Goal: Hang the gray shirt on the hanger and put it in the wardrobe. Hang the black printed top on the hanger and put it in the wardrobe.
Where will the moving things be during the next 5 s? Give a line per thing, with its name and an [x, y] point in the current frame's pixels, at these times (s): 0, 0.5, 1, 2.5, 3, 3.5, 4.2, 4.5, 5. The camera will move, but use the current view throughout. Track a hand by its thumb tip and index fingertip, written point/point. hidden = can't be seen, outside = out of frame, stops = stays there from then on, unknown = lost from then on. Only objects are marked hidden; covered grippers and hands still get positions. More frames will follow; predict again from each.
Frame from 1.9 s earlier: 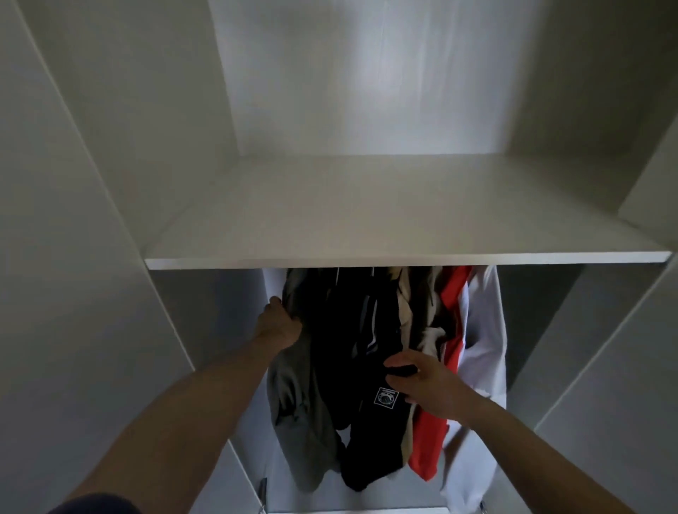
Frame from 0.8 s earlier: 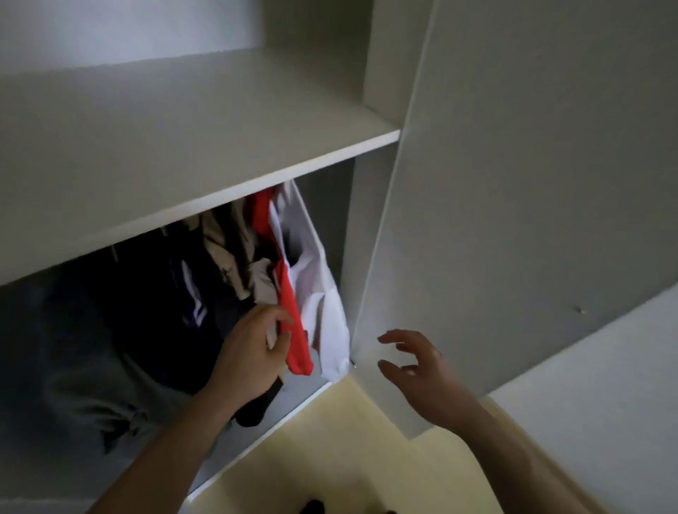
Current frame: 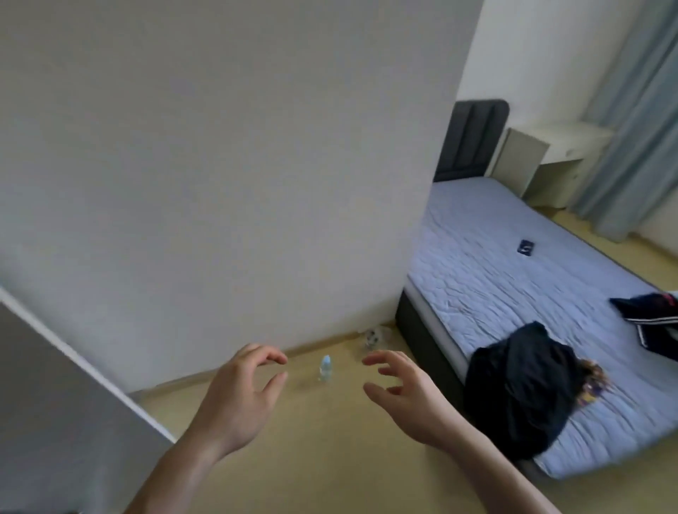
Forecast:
black top with colorful printed sleeve: [524, 389] [524, 389] [524, 389] [527, 382] [581, 333] [613, 312] [604, 250] [590, 235] [623, 248]
left hand: [285, 378]/[287, 368] [492, 326]/[496, 319] [548, 284]/[550, 280] [532, 364]/[534, 363] [558, 325]/[560, 320] [580, 313]/[561, 292] [541, 271]/[556, 264] [581, 182]/[600, 179] [654, 153]/[661, 156]
right hand: [365, 384]/[362, 363] [569, 362]/[571, 345] [635, 328]/[635, 319] [558, 374]/[569, 385] [613, 329]/[620, 328] [667, 281]/[674, 271] [654, 191]/[637, 185] [630, 216]/[626, 213] [676, 281]/[624, 250]

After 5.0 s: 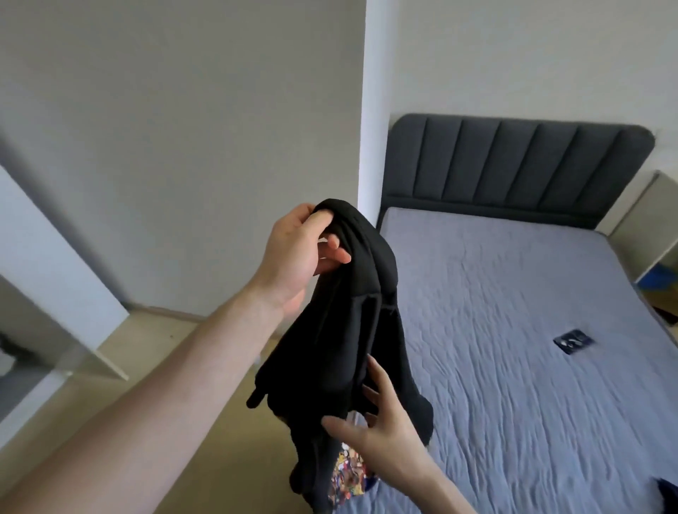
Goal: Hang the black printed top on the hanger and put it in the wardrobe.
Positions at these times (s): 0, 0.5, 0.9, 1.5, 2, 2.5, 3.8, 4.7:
black top with colorful printed sleeve: [344, 350] [260, 404] [149, 434] outside outside outside outside outside
white wardrobe door with black knob: [48, 334] [48, 334] [48, 334] [48, 334] [48, 334] [48, 334] outside outside
left hand: [326, 212]/[336, 219] [43, 282]/[33, 309] outside/[51, 449] outside outside outside outside outside
right hand: [323, 427]/[361, 356] [276, 356]/[274, 359] [107, 344]/[106, 355] outside outside outside outside outside

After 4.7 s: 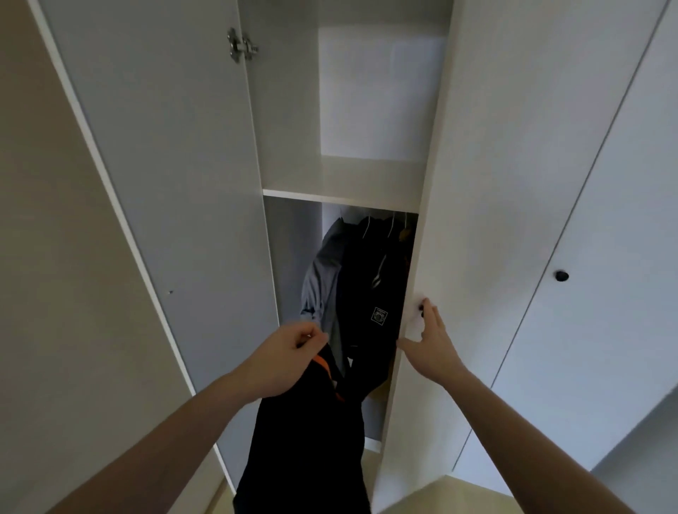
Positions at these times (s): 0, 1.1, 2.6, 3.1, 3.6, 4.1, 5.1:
black top with colorful printed sleeve: [307, 445] [436, 302] [532, 358] [522, 355] [532, 322] [518, 321] [486, 385]
white wire hanger: hidden hidden [573, 277] [573, 277] [573, 277] [567, 278] [622, 368]
white wardrobe door with black knob: [503, 233] [453, 205] stops
white wardrobe door with black knob: [599, 297] outside outside outside stops
left hand: [325, 331]/[313, 351] [444, 242]/[438, 256] [571, 291]/[563, 306] [556, 292]/[549, 305] [525, 296]/[539, 285] [494, 289]/[512, 278] [474, 337]/[494, 331]
right hand: [396, 336]/[426, 297] [556, 291]/[561, 267] outside [655, 392]/outside [578, 319]/[592, 307] [559, 293]/[559, 296] [652, 441]/[629, 424]

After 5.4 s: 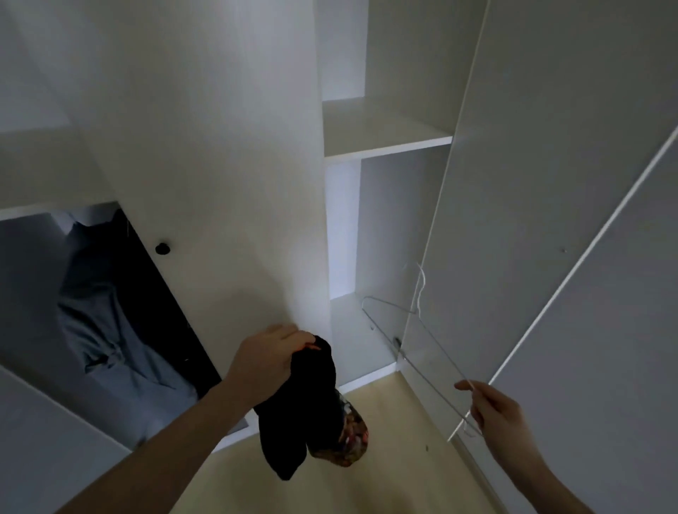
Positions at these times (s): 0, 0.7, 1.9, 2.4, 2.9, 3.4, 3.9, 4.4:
black top with colorful printed sleeve: [305, 408] outside outside outside outside outside outside outside
white wire hanger: [418, 341] [519, 502] outside outside outside outside outside outside
left hand: [290, 348]/[308, 342] [316, 413]/[339, 415] [326, 433]/[311, 461] [368, 416]/[362, 442] [532, 445]/[561, 474] outside [601, 493]/[502, 502] outside/[552, 506]
right hand: [476, 397]/[457, 394] [654, 501]/outside outside outside outside outside outside outside

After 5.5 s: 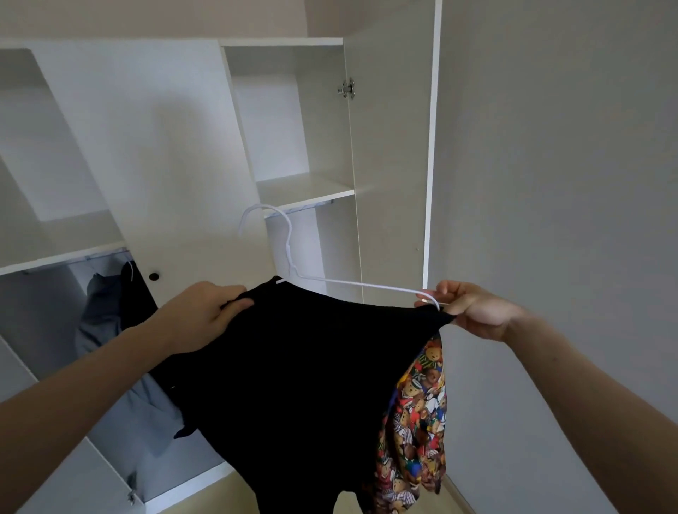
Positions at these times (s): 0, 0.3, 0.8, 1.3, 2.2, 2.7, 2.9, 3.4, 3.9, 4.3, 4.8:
black top with colorful printed sleeve: [307, 392] [304, 403] [295, 387] [278, 392] [279, 398] [279, 394] [291, 395] [297, 403] [291, 376] [282, 358] [264, 330]
white wire hanger: [295, 276] [304, 302] [312, 292] [301, 287] [302, 295] [308, 299] [311, 279] [302, 297] [284, 293] [267, 284] [265, 265]
left hand: [249, 297]/[234, 312] [257, 322]/[238, 338] [264, 316]/[245, 335] [255, 304]/[231, 325] [258, 316]/[232, 338] [265, 319]/[241, 341] [271, 304]/[261, 329] [292, 314]/[292, 325] [275, 300]/[276, 310] [264, 296]/[272, 300] [279, 276]/[272, 281]
right hand: [444, 321]/[443, 300] [426, 300]/[429, 285] [319, 339]/[314, 331] [377, 328]/[378, 322] [349, 299]/[368, 308] [359, 293]/[356, 307] [303, 313]/[303, 326] [321, 337]/[306, 331] [373, 306]/[372, 318] [314, 299]/[317, 312] [300, 302]/[309, 317]

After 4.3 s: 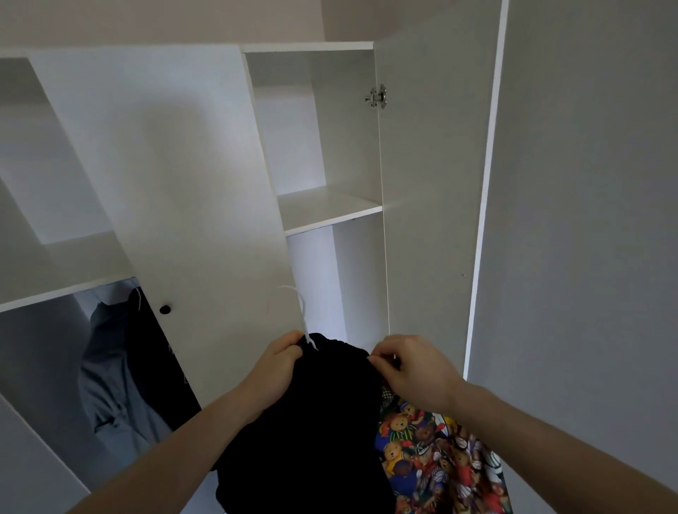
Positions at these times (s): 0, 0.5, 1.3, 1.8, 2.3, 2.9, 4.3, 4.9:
black top with colorful printed sleeve: [334, 435] [295, 380] [361, 317] [346, 292] [333, 283] [329, 287] [318, 281] [291, 312]
white wire hanger: [307, 333] [300, 304] [343, 260] [330, 249] [318, 235] hidden hidden hidden
left hand: [305, 347]/[315, 354] [315, 316]/[307, 321] [345, 276]/[343, 276] [293, 238]/[293, 223] [273, 256]/[269, 213] [273, 257]/[269, 213] [279, 266]/[287, 230] outside/[75, 506]
right hand: [370, 354]/[373, 369] [347, 353]/[359, 372] [373, 295]/[376, 309] [357, 282]/[360, 291] [340, 264]/[341, 270] [322, 254]/[323, 262] [327, 303]/[328, 304] [210, 421]/[197, 399]

